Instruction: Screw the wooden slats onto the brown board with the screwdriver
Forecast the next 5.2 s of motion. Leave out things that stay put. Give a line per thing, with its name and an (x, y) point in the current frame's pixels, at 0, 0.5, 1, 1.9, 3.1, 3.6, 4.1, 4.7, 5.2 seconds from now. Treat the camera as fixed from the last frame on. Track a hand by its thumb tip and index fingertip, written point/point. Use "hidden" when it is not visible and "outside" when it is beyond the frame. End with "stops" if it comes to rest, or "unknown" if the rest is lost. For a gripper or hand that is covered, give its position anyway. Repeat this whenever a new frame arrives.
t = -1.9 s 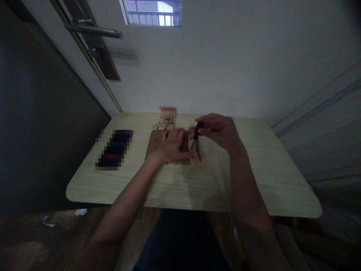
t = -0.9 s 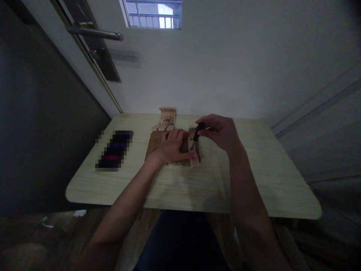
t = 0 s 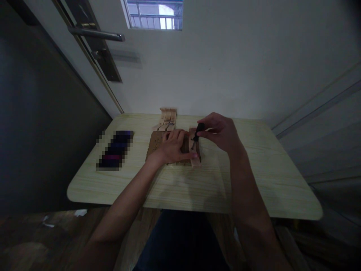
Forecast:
left hand: (197, 155)/(189, 137) (193, 160)/(191, 137) (193, 164)/(191, 136) (195, 159)/(190, 134) stops
right hand: (195, 135)/(200, 125) (199, 133)/(194, 125) (200, 134)/(194, 123) (194, 138)/(197, 125) (201, 132)/(195, 125) (194, 134)/(202, 129) (201, 132)/(195, 125) (194, 135)/(195, 127) (200, 128)/(195, 125)

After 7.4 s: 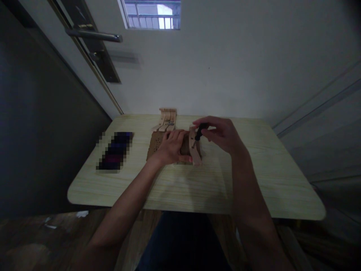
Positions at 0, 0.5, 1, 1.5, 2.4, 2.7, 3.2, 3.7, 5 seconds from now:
black-handled screwdriver: (199, 135) (198, 135) (197, 135) (197, 135) (198, 134) (198, 135) (198, 133) (200, 128) (180, 109)
left hand: (195, 161)/(189, 134) (195, 160)/(189, 134) (195, 161)/(189, 134) (194, 161)/(189, 133) (193, 160)/(188, 133) (194, 161)/(189, 133) (194, 160)/(189, 133) (192, 162)/(189, 135) (170, 125)/(172, 125)
right hand: (198, 132)/(194, 127) (192, 135)/(202, 127) (200, 130)/(192, 124) (191, 133)/(202, 129) (191, 132)/(202, 127) (196, 134)/(193, 129) (188, 134)/(203, 129) (199, 119)/(202, 119) (174, 114)/(173, 110)

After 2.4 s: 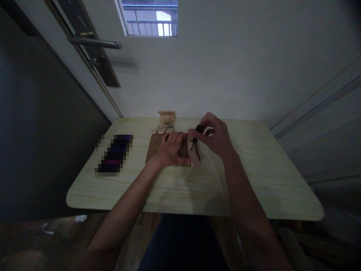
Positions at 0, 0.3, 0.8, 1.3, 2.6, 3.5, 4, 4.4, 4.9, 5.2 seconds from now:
black-handled screwdriver: (196, 136) (197, 137) (197, 135) (198, 131) (179, 111) (181, 110) (184, 109) (189, 106) (185, 119) (183, 120)
curved wooden slat: hidden hidden hidden hidden (171, 123) (176, 121) (180, 135) (179, 148) stops
left hand: (192, 162)/(187, 135) (193, 163)/(188, 136) (193, 162)/(187, 136) (191, 164)/(188, 137) (170, 127)/(171, 127) (167, 124)/(168, 125) (176, 117)/(172, 111) (172, 127)/(173, 124) (175, 133)/(174, 125) (172, 146)/(173, 144)
right hand: (189, 134)/(200, 129) (194, 137)/(191, 132) (186, 136)/(201, 131) (197, 122)/(200, 121) (173, 117)/(172, 112) (178, 111)/(176, 110) (172, 110)/(175, 112) (185, 105)/(184, 113) (181, 114)/(185, 121) (177, 119)/(184, 125)

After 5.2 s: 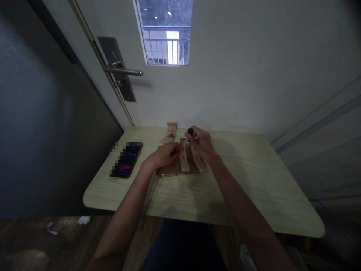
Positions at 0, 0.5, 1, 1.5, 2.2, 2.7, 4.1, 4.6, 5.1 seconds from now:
black-handled screwdriver: (191, 134) (194, 134) (206, 127) (202, 129) (198, 131) (209, 118) (201, 128) (200, 136) (200, 136)
small dark screw: hidden hidden hidden hidden hidden hidden (181, 137) (188, 142) (187, 148)
left hand: (179, 156)/(180, 154) (188, 158)/(187, 153) (189, 160)/(189, 150) (189, 159)/(189, 151) (188, 157)/(190, 149) (171, 134)/(172, 134) (177, 131)/(178, 129) (187, 148)/(188, 146) (186, 149)/(188, 148)
right hand: (185, 133)/(190, 138) (189, 131)/(196, 137) (214, 113)/(208, 122) (204, 117)/(201, 125) (196, 122)/(197, 131) (204, 113)/(203, 121) (201, 120)/(198, 128) (190, 136)/(197, 138) (189, 139)/(192, 136)

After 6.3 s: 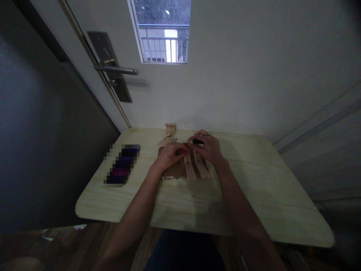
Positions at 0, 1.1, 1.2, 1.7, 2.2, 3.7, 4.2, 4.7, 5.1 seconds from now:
black-handled screwdriver: (197, 142) (193, 138) (192, 138) (190, 139) stops
left hand: (185, 154)/(188, 152) (186, 153)/(181, 153) (186, 153)/(181, 153) (186, 153)/(182, 152) (186, 153)/(181, 153) (190, 163)/(186, 149) (189, 169)/(187, 148) stops
right hand: (188, 144)/(188, 142) (190, 134)/(193, 138) (189, 134)/(193, 139) (187, 139)/(183, 128) (186, 136)/(188, 133) (192, 137)/(189, 130) (193, 136)/(189, 131) (192, 137)/(191, 132) (187, 137)/(190, 131)

